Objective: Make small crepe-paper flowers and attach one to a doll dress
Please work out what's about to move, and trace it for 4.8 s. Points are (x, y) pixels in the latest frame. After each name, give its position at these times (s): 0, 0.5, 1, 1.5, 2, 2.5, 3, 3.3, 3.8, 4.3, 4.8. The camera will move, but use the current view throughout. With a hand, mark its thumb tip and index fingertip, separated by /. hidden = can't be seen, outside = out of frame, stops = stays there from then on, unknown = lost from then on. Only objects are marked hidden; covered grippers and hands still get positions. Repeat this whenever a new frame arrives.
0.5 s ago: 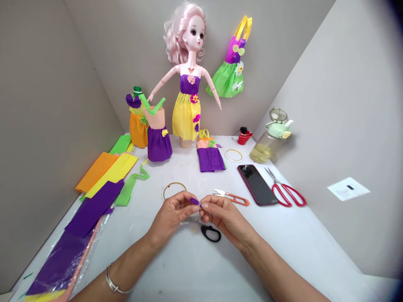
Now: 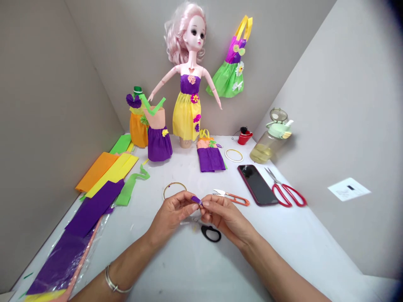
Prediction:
small purple crepe-paper flower: (196, 200) (191, 203) (195, 203) (196, 204) (197, 200) (198, 196) (196, 196) (195, 195) (194, 203) (196, 210) (196, 211)
left hand: (199, 205)/(198, 204) (198, 205)/(196, 206) (200, 209)/(199, 202) (197, 202)/(196, 207) (192, 198)/(191, 203) (191, 196)/(191, 202) (186, 190)/(188, 196) (190, 195)/(190, 195) (192, 197)/(190, 201) (196, 205)/(193, 208) (196, 205)/(193, 209)
right hand: (203, 202)/(202, 209) (201, 207)/(200, 214) (203, 202)/(202, 209) (201, 204)/(200, 210) (202, 199)/(199, 196) (210, 191)/(205, 194) (201, 200)/(202, 203) (201, 199)/(202, 203) (198, 204)/(198, 207) (199, 204)/(196, 205) (199, 204)/(199, 207)

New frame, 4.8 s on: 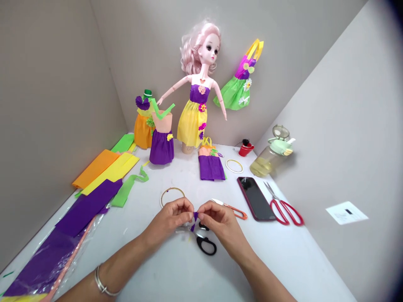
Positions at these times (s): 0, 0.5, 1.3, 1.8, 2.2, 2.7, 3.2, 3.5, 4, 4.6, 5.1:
small purple crepe-paper flower: (195, 220) (194, 210) (195, 210) (192, 214) (190, 211) (194, 215) (195, 210) (195, 209) (191, 213) stops
left hand: (196, 214)/(191, 218) (191, 208)/(190, 209) (190, 205)/(191, 207) (190, 211)/(189, 212) (188, 207)/(188, 209) (194, 211)/(191, 215) (190, 208)/(190, 210) (191, 204)/(193, 206) (190, 208)/(187, 211) (190, 207)/(188, 209) (189, 204)/(186, 207)

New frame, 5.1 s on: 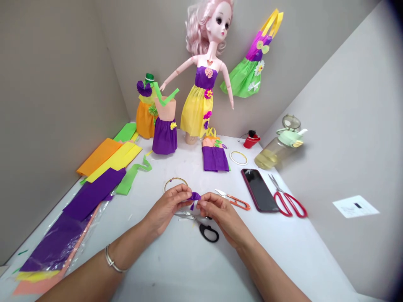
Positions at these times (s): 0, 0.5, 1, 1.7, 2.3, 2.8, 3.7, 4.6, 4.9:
small purple crepe-paper flower: (195, 199) (175, 184) (173, 174) (164, 168) (166, 173) stops
thin white and yellow tape ring: (176, 189) (176, 189) (176, 189) (184, 185) (191, 188) (188, 178) (188, 174) (197, 172) (194, 170)
left hand: (192, 194)/(190, 196) (176, 179)/(173, 183) (172, 175)/(170, 180) (163, 176)/(162, 180) (162, 179)/(164, 178) (175, 179)/(175, 179) (174, 179)/(173, 180) (184, 182)/(179, 183) (183, 178)/(178, 180)
right hand: (201, 202)/(200, 205) (204, 200)/(203, 206) (204, 198)/(202, 204) (204, 196)/(192, 195) (202, 187)/(200, 184) (204, 181)/(201, 180) (205, 190)/(194, 185) (211, 180)/(201, 177) (208, 175)/(199, 172)

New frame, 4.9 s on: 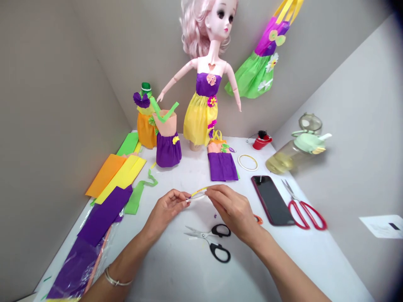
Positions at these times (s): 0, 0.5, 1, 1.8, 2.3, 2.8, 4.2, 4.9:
thin white and yellow tape ring: (201, 194) (198, 192) (192, 184) (201, 188) (204, 192) (202, 186) (187, 189) (187, 189)
black-handled scissors: (210, 238) (210, 238) (210, 233) (206, 219) (206, 223) (227, 218) (218, 223) (218, 223)
left hand: (189, 201)/(185, 202) (185, 198)/(183, 200) (178, 192)/(176, 194) (187, 196)/(185, 198) (191, 199)/(190, 200) (189, 195)/(189, 196) (165, 201)/(161, 203) (167, 205)/(165, 207)
right hand: (216, 197)/(206, 195) (220, 209)/(213, 200) (224, 246)/(209, 233) (206, 225)/(200, 217) (208, 233)/(197, 220) (224, 233)/(215, 213) (181, 212)/(177, 214) (181, 214)/(177, 215)

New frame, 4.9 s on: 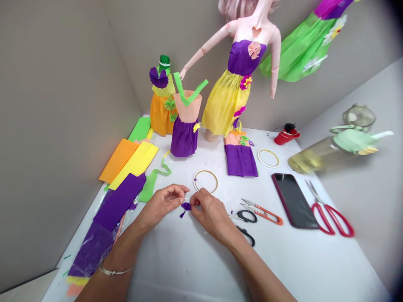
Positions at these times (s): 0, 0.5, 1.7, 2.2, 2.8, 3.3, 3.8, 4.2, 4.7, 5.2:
small purple crepe-paper flower: (186, 207) (185, 209) (185, 214) (191, 200) (186, 201) (188, 201) (194, 213) (193, 213) (199, 208) (204, 206)
left hand: (185, 198)/(182, 200) (183, 198)/(179, 200) (184, 200)/(181, 202) (184, 199)/(179, 202) (186, 198)/(183, 201) (187, 197)/(182, 200) (186, 194)/(182, 196) (184, 192)/(181, 194) (192, 206)/(188, 207) (197, 207)/(194, 209)
right hand: (196, 207)/(192, 208) (192, 207)/(189, 206) (191, 216)/(190, 217) (198, 200)/(195, 205) (193, 200)/(190, 202) (195, 196)/(191, 195) (198, 198)/(196, 201) (201, 223)/(197, 216) (205, 212)/(205, 215) (209, 201)/(209, 207)

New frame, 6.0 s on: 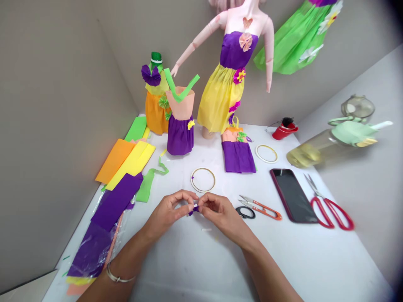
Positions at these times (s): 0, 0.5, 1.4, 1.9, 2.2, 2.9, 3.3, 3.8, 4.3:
right hand: (200, 207)/(200, 212) (202, 202)/(203, 205) (202, 199)/(202, 203) (201, 200)/(202, 203) (201, 200)/(202, 204) (200, 201)/(202, 205) (200, 201)/(201, 205) (200, 201)/(201, 205) (201, 200)/(201, 202)

